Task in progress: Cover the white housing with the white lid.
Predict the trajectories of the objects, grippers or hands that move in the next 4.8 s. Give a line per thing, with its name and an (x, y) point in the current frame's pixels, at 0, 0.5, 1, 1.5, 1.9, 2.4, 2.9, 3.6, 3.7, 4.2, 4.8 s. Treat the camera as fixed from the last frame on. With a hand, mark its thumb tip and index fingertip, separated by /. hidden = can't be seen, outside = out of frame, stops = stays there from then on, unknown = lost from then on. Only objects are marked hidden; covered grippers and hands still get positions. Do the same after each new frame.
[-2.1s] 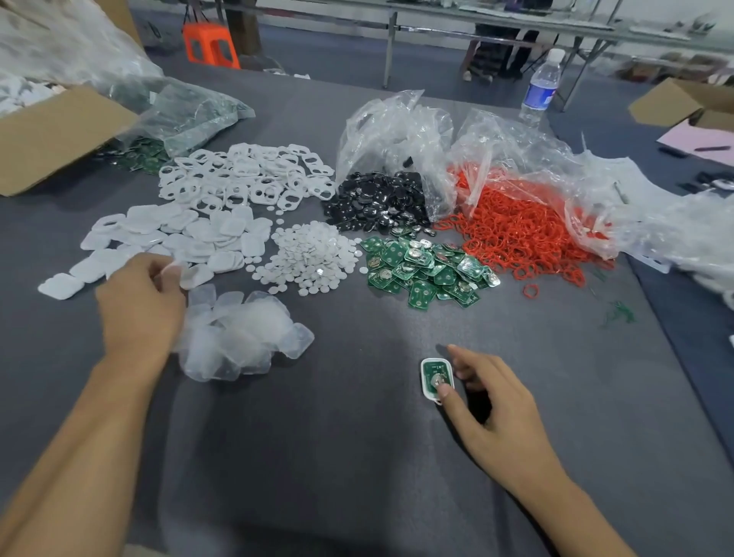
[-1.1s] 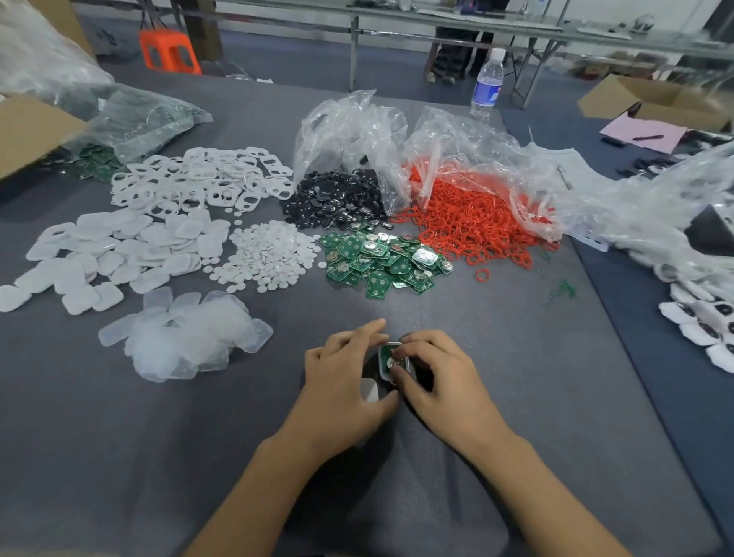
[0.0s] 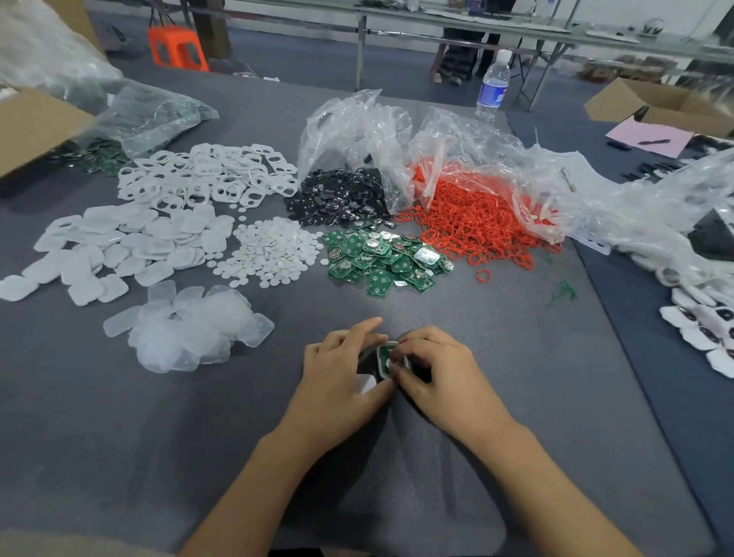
white lid: (366, 384) (364, 384) (365, 383) (356, 390) (367, 397) (396, 398) (412, 365) (395, 359) stops
left hand: (392, 376)/(380, 318) (389, 377)/(380, 319) (394, 378)/(381, 316) (367, 404)/(358, 376) (359, 399)/(360, 385) (387, 415)/(394, 387) (402, 397)/(384, 325) (391, 379)/(370, 304) (392, 377)/(368, 304) (391, 372)/(368, 303) (387, 370)/(390, 334)
right hand: (396, 366)/(392, 359) (394, 369)/(393, 357) (395, 367)/(391, 347) (415, 377)/(413, 349) (383, 403)/(377, 376) (395, 423)/(396, 377) (408, 386)/(408, 339) (400, 376)/(388, 337) (399, 377)/(386, 340) stops

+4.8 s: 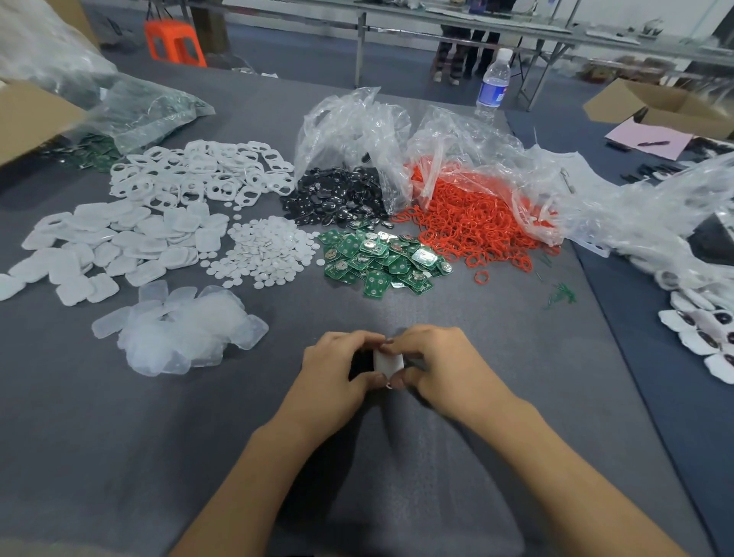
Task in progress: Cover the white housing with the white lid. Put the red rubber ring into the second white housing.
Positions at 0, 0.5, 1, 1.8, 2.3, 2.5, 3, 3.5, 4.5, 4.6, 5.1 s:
white housing with green circuit board: (388, 366) (387, 368) (390, 364) (391, 362) (389, 369) (390, 375) (387, 365) (388, 363) (659, 397) (695, 405) (715, 416)
white lid: (388, 364) (387, 364) (390, 359) (391, 357) (389, 366) (390, 371) (387, 360) (388, 360) (656, 393) (692, 402) (712, 414)
left hand: (383, 374)/(386, 337) (380, 377)/(389, 339) (388, 377)/(390, 347) (385, 375)/(390, 341) (389, 356)/(394, 342) (387, 359)/(394, 351) (389, 369)/(383, 341) (377, 355)/(384, 337) (631, 405)/(643, 374) (660, 412)/(677, 379) (670, 426)/(682, 385)
right hand: (394, 382)/(381, 346) (397, 373)/(382, 348) (394, 377)/(391, 351) (393, 375)/(390, 343) (392, 357)/(388, 347) (391, 361)/(387, 353) (392, 375)/(389, 344) (396, 365)/(390, 340) (665, 403)/(671, 383) (701, 410)/(710, 389) (714, 420)/outside

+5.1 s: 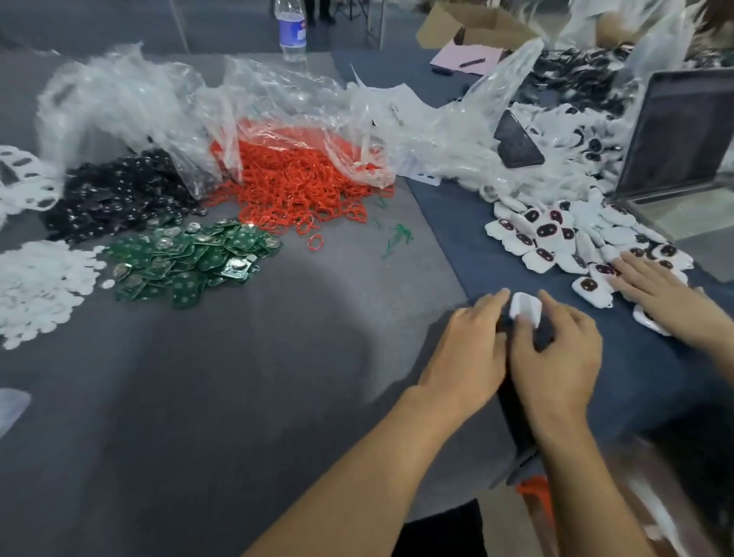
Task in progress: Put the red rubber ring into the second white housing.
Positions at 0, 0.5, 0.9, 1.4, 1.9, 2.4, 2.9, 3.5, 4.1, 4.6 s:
white housing with green circuit board: (525, 311) hidden hidden hidden hidden hidden hidden hidden hidden (488, 319)
white lid: (525, 309) hidden hidden hidden hidden hidden hidden hidden hidden (487, 316)
white housing with two holes: hidden hidden hidden hidden (3, 243) (218, 382) (230, 389) stops
black oval component: hidden hidden hidden hidden hidden hidden hidden hidden (12, 216) (129, 335)
left hand: (496, 333)/(499, 291) (148, 348)/(149, 324) outside outside outside (191, 383)/(191, 368) (89, 243)/(95, 234) (89, 208)/(95, 207) (21, 226)/(12, 211) (147, 350)/(136, 318)
right hand: (526, 314)/(541, 293) (168, 361)/(143, 338) outside outside outside (201, 375)/(183, 383) (118, 242)/(109, 239) (118, 204)/(105, 212) (45, 212)/(15, 202) (177, 344)/(143, 330)

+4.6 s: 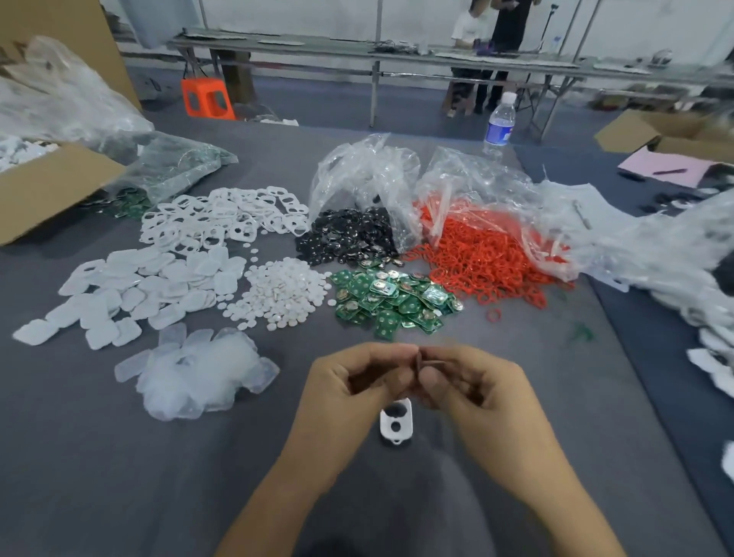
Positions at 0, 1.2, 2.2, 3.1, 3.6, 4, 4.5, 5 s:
red rubber ring: (493, 315) (493, 315) (490, 321) (441, 401) (422, 414) (419, 429) (417, 433) (421, 450)
black oval component: (417, 362) (467, 413) (452, 383) stops
left hand: (409, 374)/(416, 349) (429, 437)/(399, 392) (442, 435)/(404, 385) (429, 399)/(434, 393) (419, 423)/(419, 402) (412, 435)/(414, 407) (413, 450)/(411, 431) (419, 449)/(415, 434)
right hand: (425, 377)/(414, 358) (472, 415)/(458, 403) (493, 326)/(488, 318) (449, 410)/(435, 412) (421, 431)/(414, 436) (414, 440)/(407, 444) (417, 446)/(410, 453) (420, 445)/(418, 444)

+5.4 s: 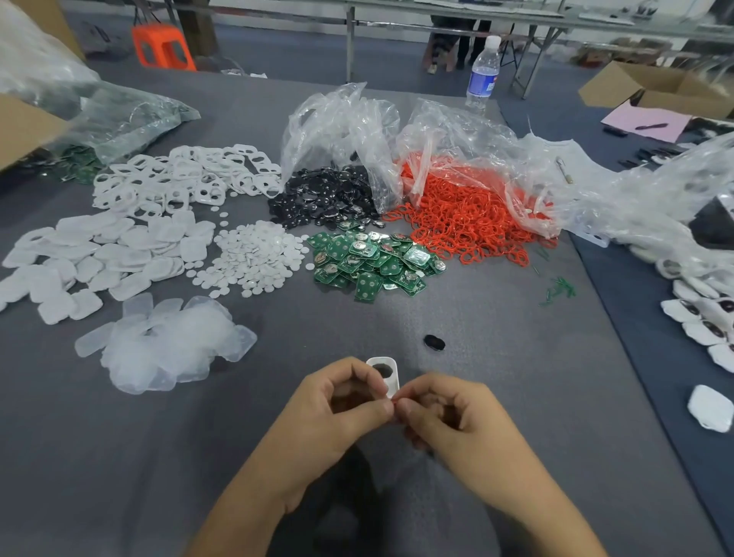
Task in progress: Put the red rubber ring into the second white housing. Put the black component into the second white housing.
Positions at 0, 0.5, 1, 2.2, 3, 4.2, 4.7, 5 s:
white housing with two holes: (383, 376) (383, 376) (383, 376) (369, 396) (368, 402) (372, 402) (376, 397) (375, 393)
red rubber ring: (395, 404) (400, 396) (411, 386) (387, 381) (373, 384) (377, 382) (384, 386) (376, 383)
left hand: (398, 410)/(385, 399) (390, 401)/(388, 393) (395, 389)/(385, 376) (395, 397)/(367, 391) (404, 411)/(370, 397) (396, 405)/(374, 408) (396, 404)/(386, 386) (368, 374)/(372, 381)
right hand: (398, 402)/(394, 409) (400, 409)/(393, 399) (407, 406)/(404, 384) (391, 391)/(388, 377) (387, 396)/(373, 391) (372, 392)/(377, 380) (425, 359)/(426, 336) (430, 356)/(425, 347)

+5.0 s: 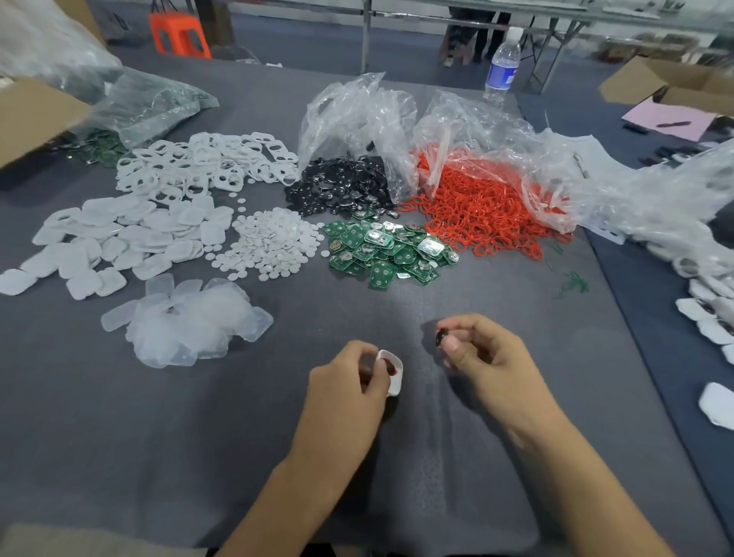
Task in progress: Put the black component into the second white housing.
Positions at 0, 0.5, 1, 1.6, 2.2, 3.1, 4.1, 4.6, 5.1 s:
white housing with two holes: (390, 373) (397, 359) (400, 359) (408, 371) (408, 377) (407, 378) (413, 385) (407, 378) (407, 377)
red rubber ring: (389, 366) (395, 351) (400, 354) (407, 358) hidden hidden hidden hidden (405, 367)
black oval component: (442, 338) (470, 348) (404, 356) (405, 359) (404, 362) (406, 367) (411, 371) (409, 366) (440, 358)
left hand: (381, 358)/(385, 364) (395, 363)/(397, 344) (405, 376)/(409, 342) (419, 382)/(414, 349) (398, 364)/(411, 353) (397, 374)/(414, 360) (405, 380)/(415, 366) (403, 377)/(411, 358) (402, 374)/(407, 355)
right hand: (442, 343)/(438, 333) (488, 365)/(467, 335) (407, 361)/(403, 344) (404, 362)/(410, 350) (404, 367)/(403, 346) (407, 373)/(404, 346) (415, 375)/(414, 356) (423, 375)/(405, 361) (446, 371)/(439, 342)

